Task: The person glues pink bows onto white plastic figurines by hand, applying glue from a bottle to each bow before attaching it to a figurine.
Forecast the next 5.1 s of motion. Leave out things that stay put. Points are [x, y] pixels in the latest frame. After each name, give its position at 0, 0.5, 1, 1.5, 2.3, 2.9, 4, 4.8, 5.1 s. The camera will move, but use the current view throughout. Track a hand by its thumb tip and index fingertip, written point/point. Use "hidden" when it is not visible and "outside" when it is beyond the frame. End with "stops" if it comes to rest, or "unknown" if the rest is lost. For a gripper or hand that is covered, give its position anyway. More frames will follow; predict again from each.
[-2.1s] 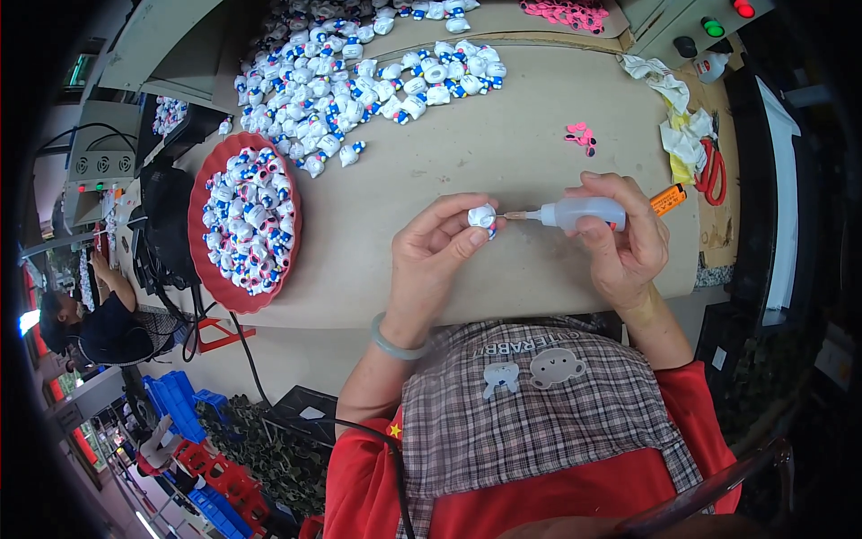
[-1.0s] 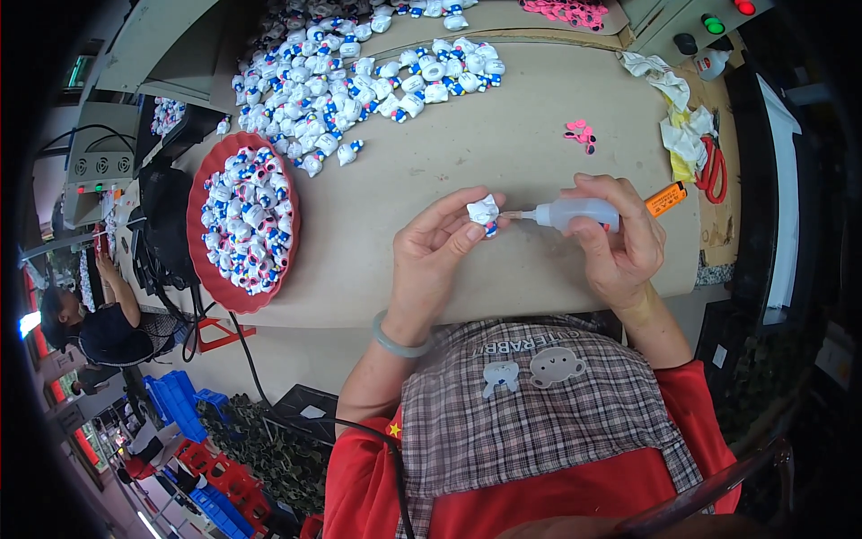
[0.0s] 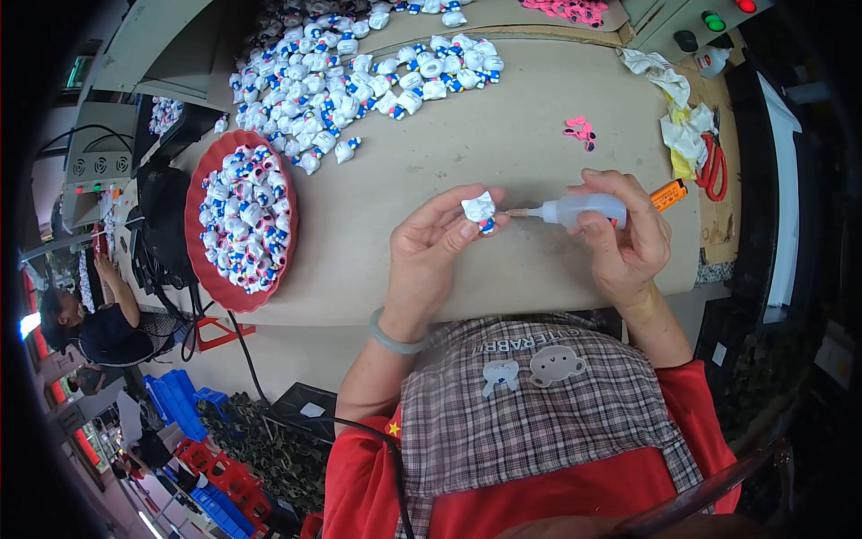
translucent glue bottle: [585, 210] [580, 205] [591, 199] [580, 207] [645, 144] [610, 150] [613, 192] [570, 218] [567, 218]
white and blue figurine: [480, 210] [484, 212] [482, 212] [484, 213] [483, 215] [490, 217] [503, 225] stops
small pink and black bow: hidden hidden hidden hidden hidden [573, 134] [561, 189] [514, 234] [511, 232]
left hand: [478, 223]/[482, 189] [482, 224]/[485, 187] [480, 228]/[483, 190] [486, 229]/[486, 192] [482, 230]/[485, 194] [487, 233]/[492, 197] [501, 237]/[502, 201] [506, 241]/[508, 204] [508, 240]/[512, 206]
right hand: [573, 214]/[590, 173] [575, 206]/[583, 167] [587, 199]/[595, 164] [574, 209]/[581, 173] [624, 147]/[635, 133] [605, 151]/[595, 133] [573, 196]/[573, 189] [529, 233]/[543, 222] [527, 229]/[538, 217]

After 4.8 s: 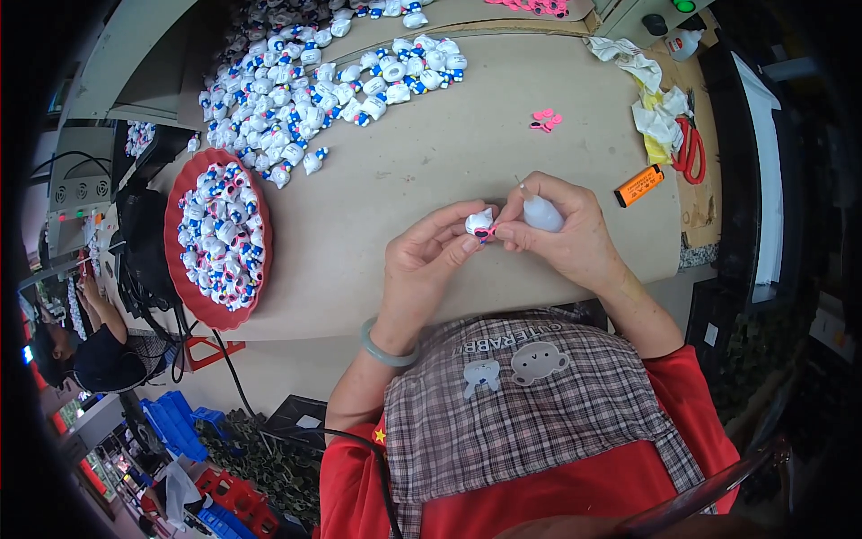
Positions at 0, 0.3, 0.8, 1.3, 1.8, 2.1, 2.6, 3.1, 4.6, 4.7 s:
translucent glue bottle: [541, 213] [539, 213] [528, 228] [536, 213] [530, 197] [530, 195] [501, 189] [538, 188] [535, 155] [535, 155]
white and blue figurine: [480, 224] [479, 222] [479, 225] [491, 211] [489, 206] [490, 202] [452, 235] [454, 241] [437, 251] [435, 252]
left hand: [478, 241]/[478, 203] [480, 240]/[481, 205] [483, 237]/[479, 211] [486, 227]/[488, 206] [480, 225]/[484, 200] [482, 224]/[488, 202] [396, 222]/[402, 202] [453, 249]/[458, 223] [414, 230]/[443, 239] [411, 229]/[441, 238]
right hand: [500, 231]/[514, 219] [498, 227]/[509, 214] [495, 229]/[510, 218] [505, 216]/[510, 203] [494, 210]/[504, 194] [493, 208]/[503, 194] [466, 200]/[470, 198] [498, 194]/[501, 194] [502, 159]/[507, 162] [502, 159]/[507, 162]

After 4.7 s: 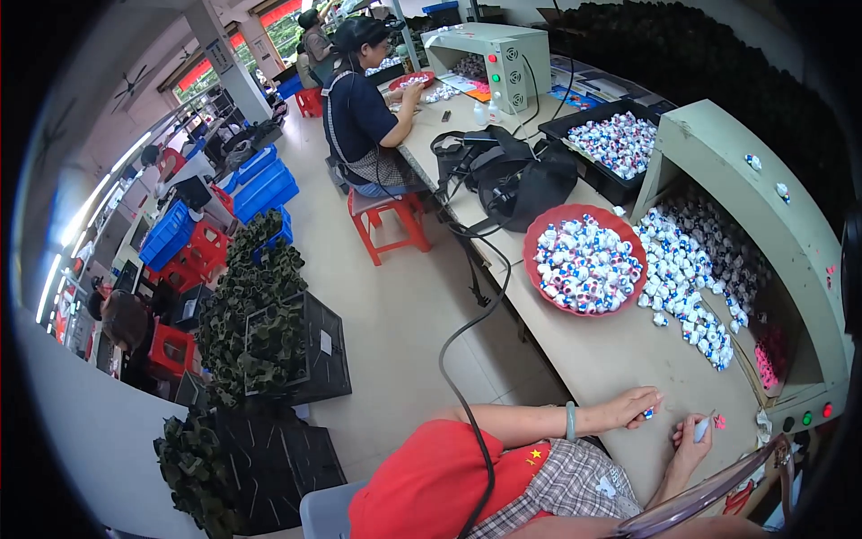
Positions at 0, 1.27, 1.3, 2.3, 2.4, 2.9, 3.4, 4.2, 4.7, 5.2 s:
translucent glue bottle: [702, 429] [699, 434] [699, 436] [693, 439] [692, 439] [692, 438] [696, 434] [703, 444] stops
white and blue figurine: hidden hidden hidden hidden hidden [689, 350] [679, 392] [666, 409] stops
left hand: [661, 392]/[654, 411] [627, 287]/[637, 276] [634, 297]/[646, 286] [688, 367]/[710, 358] [685, 365]/[709, 355] [684, 357]/[698, 351] [680, 383]/[684, 383] [665, 411]/[675, 403] stops
right hand: [692, 415]/[690, 419] [692, 420]/[691, 420] [691, 422]/[691, 421] [685, 428]/[687, 424] [684, 427]/[685, 424] [683, 427]/[685, 423] [694, 430]/[701, 422] [708, 441]/[717, 429] [700, 444]/[715, 432] [695, 442]/[710, 433]

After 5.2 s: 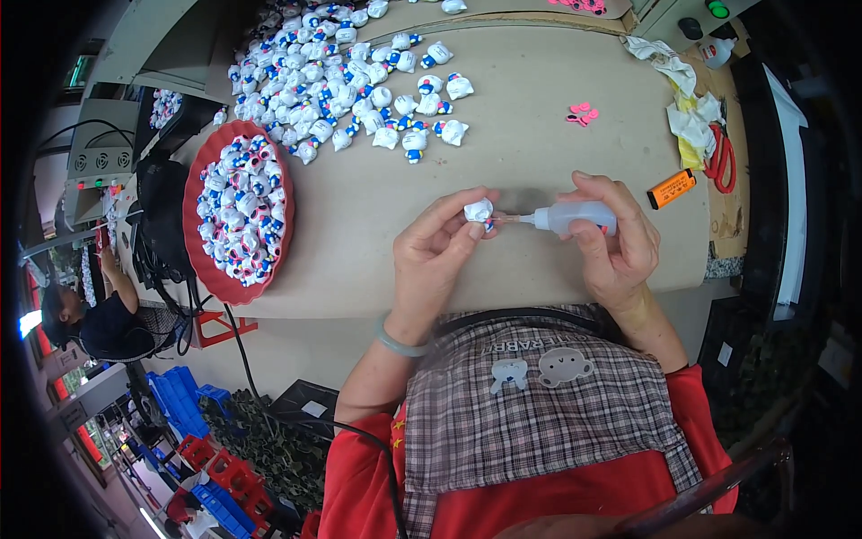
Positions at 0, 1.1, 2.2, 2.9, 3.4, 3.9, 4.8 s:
translucent glue bottle: [578, 218] [578, 217] [580, 208] [577, 210] [583, 206] [648, 145] [617, 147]
right hand: [568, 221]/[580, 176] [563, 223]/[582, 176] [574, 209]/[583, 166] [572, 211]/[579, 169] [577, 206]/[584, 165] [627, 146]/[637, 129] [597, 152]/[589, 138]

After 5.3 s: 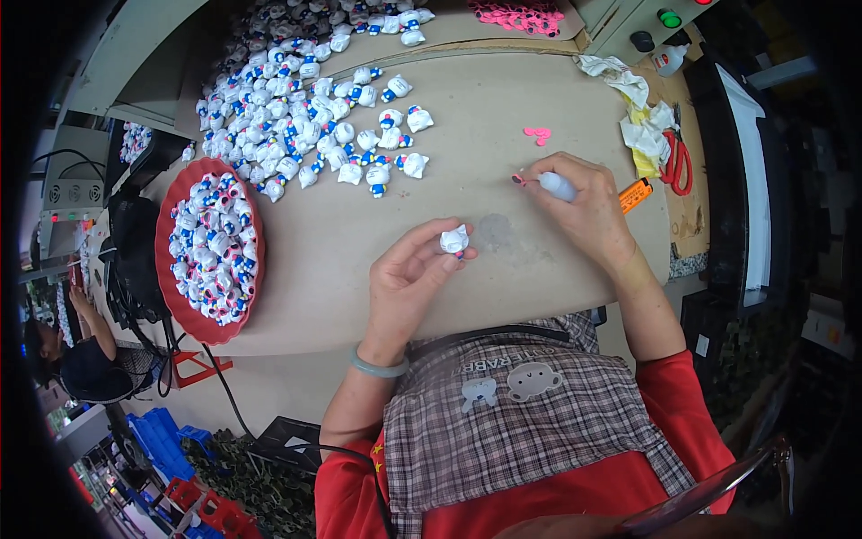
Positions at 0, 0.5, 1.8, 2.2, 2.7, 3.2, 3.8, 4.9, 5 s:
translucent glue bottle: [558, 186] [530, 232] [512, 255] [519, 272] [515, 262] [503, 262] [506, 262] [503, 253] [507, 248]
small pink and black bow: [519, 179] [477, 246] [470, 254] [470, 259] [467, 261] [456, 261] [463, 258] [455, 256] [453, 252]
left hand: [455, 259]/[452, 220] [460, 253]/[457, 217] [468, 259]/[465, 228] [471, 266]/[466, 237] [462, 266]/[460, 242] [457, 263]/[451, 238] [459, 262]/[457, 241] [452, 259]/[448, 235] [446, 253]/[445, 228]
right hand: [535, 186]/[538, 178] [497, 245]/[497, 236] [488, 259]/[496, 243] [481, 267]/[496, 255] [480, 262]/[491, 251] [469, 260]/[481, 247] [473, 259]/[478, 243] [469, 248]/[474, 238] [469, 249]/[471, 236]

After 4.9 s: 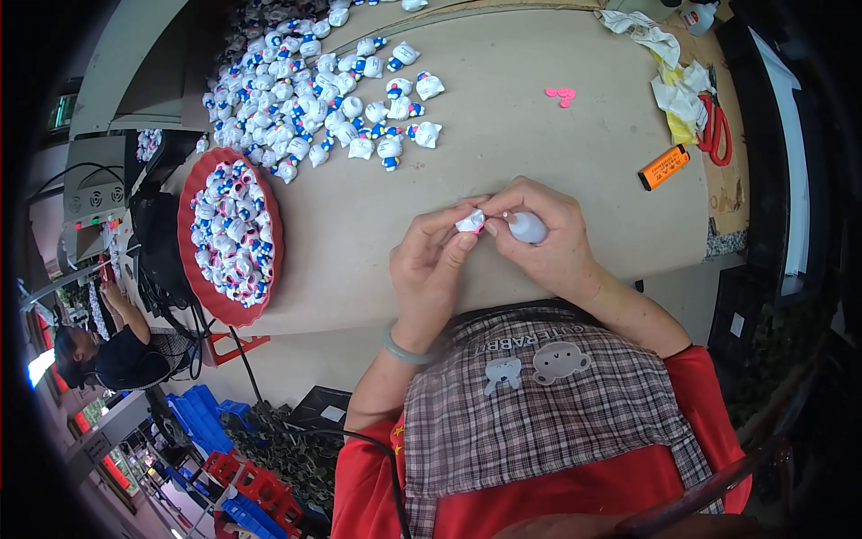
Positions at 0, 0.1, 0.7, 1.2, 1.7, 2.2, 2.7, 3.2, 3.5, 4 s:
translucent glue bottle: [527, 226] [531, 221] [535, 217] [539, 221] [538, 219] [547, 206] [551, 179] [551, 178] [559, 171] [562, 164]
white and blue figurine: [470, 222] [468, 217] [419, 225] hidden hidden hidden hidden hidden hidden hidden
small pink and black bow: [474, 232] [472, 226] [410, 222] hidden hidden hidden hidden hidden hidden hidden
white and blue figurine: hidden hidden hidden hidden hidden [412, 179] [451, 196] [477, 200] [469, 200] [469, 207]
left hand: [472, 234]/[467, 208] [465, 228]/[463, 200] [404, 226]/[414, 194] [235, 232]/[225, 206] [392, 178]/[391, 155] [416, 192]/[407, 169] [453, 206]/[457, 173] [471, 211]/[482, 178] [464, 213]/[473, 180] [460, 218]/[473, 186]
right hand: [491, 221]/[495, 211] [490, 222]/[491, 209] [495, 224]/[490, 210] [502, 225]/[499, 214] [502, 224]/[497, 215] [514, 211]/[506, 181] [547, 173]/[536, 153] [552, 171]/[545, 158] [559, 167]/[550, 150] [577, 142]/[555, 129]

